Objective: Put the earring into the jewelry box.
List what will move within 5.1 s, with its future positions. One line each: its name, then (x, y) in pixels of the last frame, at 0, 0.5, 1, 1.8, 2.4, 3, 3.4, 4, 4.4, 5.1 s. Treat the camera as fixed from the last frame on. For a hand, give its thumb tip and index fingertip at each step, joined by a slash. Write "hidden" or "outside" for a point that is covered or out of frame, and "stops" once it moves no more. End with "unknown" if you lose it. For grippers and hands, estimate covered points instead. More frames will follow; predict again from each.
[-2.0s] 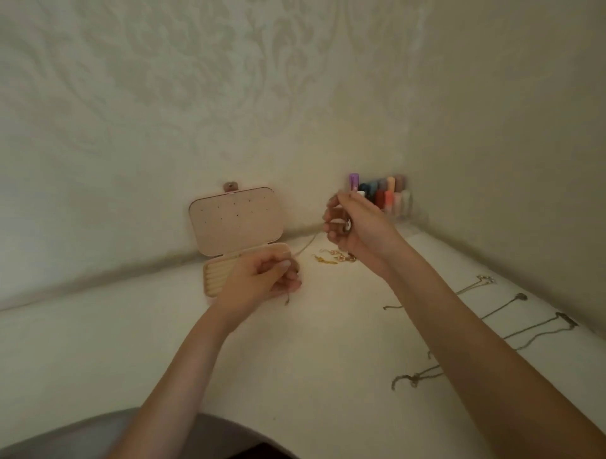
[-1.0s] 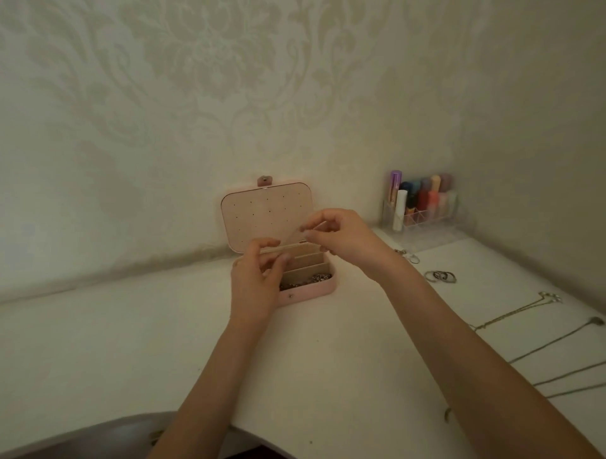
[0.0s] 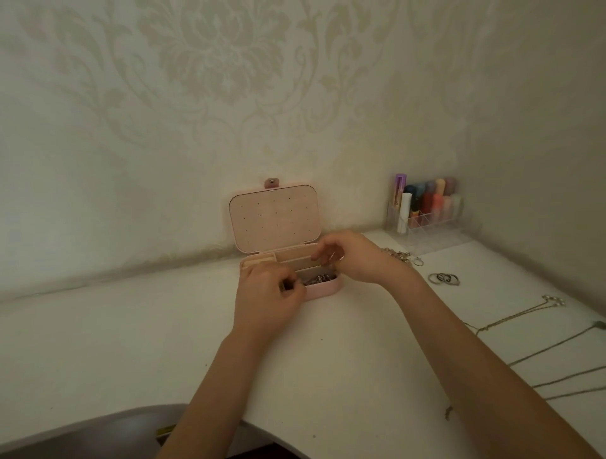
pink jewelry box: (282, 252) (300, 274) (330, 315) (343, 321) stops
thin silver chain necklace: (317, 275) (343, 302) (382, 339) hidden hidden hidden hidden hidden hidden hidden
gold necklace with pearl pendant: (516, 315) (516, 315) (516, 315) (497, 298) (482, 284) (429, 270) (369, 244) (379, 269) (377, 266) (368, 300)
left hand: (297, 279)/(294, 291) (330, 319)/(312, 324) (360, 358)/(345, 361) (507, 305)/(488, 255) (478, 256)/(482, 287) (415, 270)/(419, 288) (353, 279)/(359, 278) (363, 295)/(366, 295) (359, 291)/(364, 293) (373, 312)/(366, 299)
right hand: (340, 263)/(315, 260) (374, 304)/(354, 298) (412, 326)/(391, 334) (526, 292)/(499, 266) (506, 274)/(476, 265) (458, 265)/(452, 279) (393, 228)/(391, 229) (390, 246)/(386, 253) (389, 248)/(382, 251) (377, 297)/(367, 283)

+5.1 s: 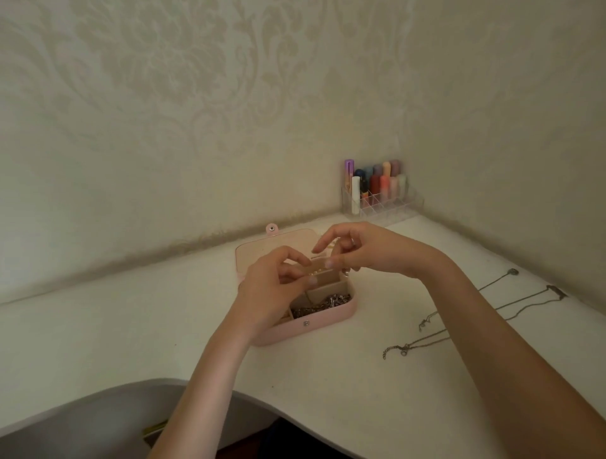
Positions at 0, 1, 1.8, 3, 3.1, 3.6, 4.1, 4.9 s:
gold necklace with pearl pendant: (320, 272) (316, 306) (316, 306) hidden hidden hidden hidden hidden
short silver necklace with round pendant: (485, 286) (485, 286) (466, 289) (375, 231) (368, 232) (350, 258) (354, 265) hidden
left hand: (320, 279)/(312, 268) (404, 276)/(419, 275) (446, 282)/(442, 256) (326, 241)/(338, 242) (321, 240)/(333, 243) (299, 279)/(308, 283) (335, 283)/(344, 274) (358, 294)/(378, 289)
right hand: (323, 266)/(315, 255) (473, 262)/(451, 252) (469, 252)/(459, 246) (392, 227)/(390, 209) (388, 230)/(386, 211) (375, 243)/(370, 226) (351, 253)/(348, 238) (431, 260)/(410, 255)

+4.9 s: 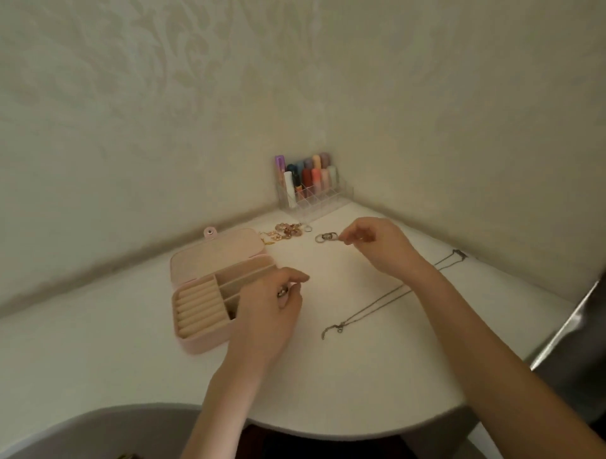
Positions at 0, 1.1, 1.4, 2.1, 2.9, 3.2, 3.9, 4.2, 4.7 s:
long dark necklace with bar pendant: (388, 298) (410, 275) (373, 282) (359, 245) (311, 238) (309, 249) (268, 264) (246, 241) (244, 292)
left hand: (294, 284)/(311, 277) (374, 287)/(372, 264) (372, 272)/(356, 246) (319, 264)/(328, 259) (248, 252)/(256, 255) (245, 273)/(250, 277) (285, 268)/(274, 235) (236, 265)/(239, 259) (245, 291)/(248, 291)
right hand: (360, 243)/(340, 240) (422, 240)/(422, 220) (365, 221)/(362, 201) (401, 220)/(388, 210) (388, 224)/(367, 218) (385, 225)/(364, 222) (275, 210)/(272, 201) (293, 214)/(291, 204) (272, 276)/(264, 274)

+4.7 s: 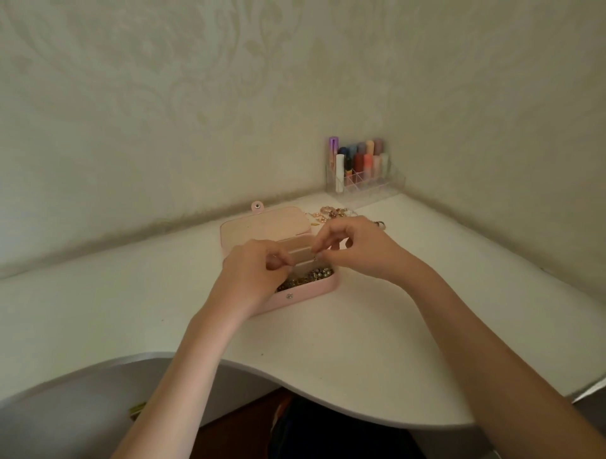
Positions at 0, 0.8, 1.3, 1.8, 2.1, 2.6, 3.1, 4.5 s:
pink jewelry box: (276, 256) (276, 256) (276, 256) (272, 259) (261, 250) (253, 244) (257, 239) (250, 251)
silver ring: (381, 225) (380, 227) (380, 219) (310, 229) (299, 226) (266, 241) hidden hidden
left hand: (292, 266)/(297, 266) (292, 270)/(297, 256) (235, 239)/(211, 234) (266, 222)/(234, 229) (238, 211)/(219, 203) (223, 202)/(229, 208) (218, 203)/(232, 201) (216, 201)/(237, 195)
right hand: (320, 255)/(314, 252) (377, 228)/(373, 227) (384, 220)/(376, 209) (317, 232)/(314, 226) (305, 226)/(301, 221) (274, 247)/(270, 244) (369, 199)/(360, 194) (357, 196)/(350, 188)

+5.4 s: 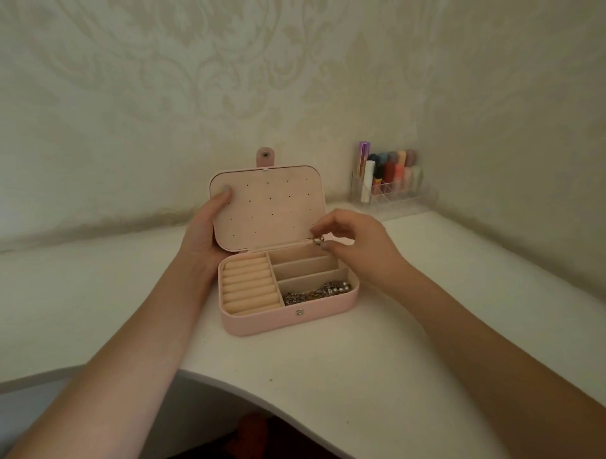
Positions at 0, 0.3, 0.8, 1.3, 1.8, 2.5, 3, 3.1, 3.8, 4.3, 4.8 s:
pink jewelry box: (279, 252) (280, 250) (280, 251) (280, 250) (269, 257) (280, 262) (293, 269) (292, 270) (295, 278) stops
silver band ring: (319, 240) (324, 255) hidden hidden hidden hidden hidden hidden hidden hidden hidden
thin silver hoop: (380, 226) (380, 226) (383, 236) (312, 241) hidden hidden hidden hidden hidden hidden hidden
tangled beaded and red-gold bracelets: (359, 223) (359, 223) (359, 223) (359, 223) (359, 223) (365, 228) (369, 223) (374, 214) (321, 197) (315, 206) (298, 218)
left hand: (237, 191)/(264, 185) (235, 191)/(263, 185) (234, 192)/(265, 185) (239, 189)/(264, 183) (220, 200)/(229, 198) (233, 206)/(236, 207) (251, 213)/(244, 215) (252, 216)/(243, 218) (308, 224)/(313, 201) (301, 211)/(302, 218) (295, 202)/(307, 208)
right hand: (319, 244)/(311, 232) (387, 219)/(383, 200) (384, 232)/(391, 232) (314, 239)/(304, 226) (371, 230)/(366, 212) (379, 214)/(378, 225) (378, 200)/(372, 203) (382, 189)/(376, 190) (339, 164)/(325, 165) (346, 165)/(334, 165) (307, 205)/(293, 197)

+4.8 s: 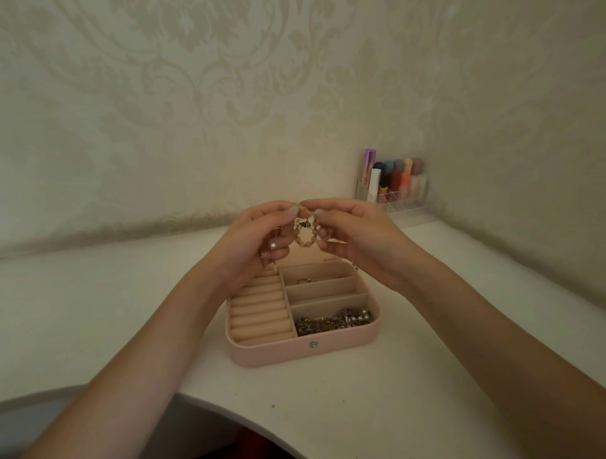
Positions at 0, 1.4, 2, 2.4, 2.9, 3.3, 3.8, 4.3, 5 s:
tangled beaded and red-gold bracelets: (303, 230) (310, 236) (303, 223) (299, 233) (303, 228) (307, 223) (317, 223) (310, 222) (303, 223)
left hand: (299, 213)/(312, 219) (301, 226)/(316, 219) (293, 228)/(309, 208) (294, 229)/(313, 210) (289, 228)/(313, 206) (296, 229)/(318, 210) (295, 211)/(309, 202) (287, 205)/(278, 214) (296, 217)/(300, 224)
right hand: (312, 216)/(298, 208) (308, 223)/(302, 231) (311, 219)/(306, 218) (300, 224)/(290, 231) (302, 224)/(291, 228) (305, 221)/(299, 220) (325, 213)/(318, 220) (321, 219)/(315, 225) (314, 221)/(308, 226)

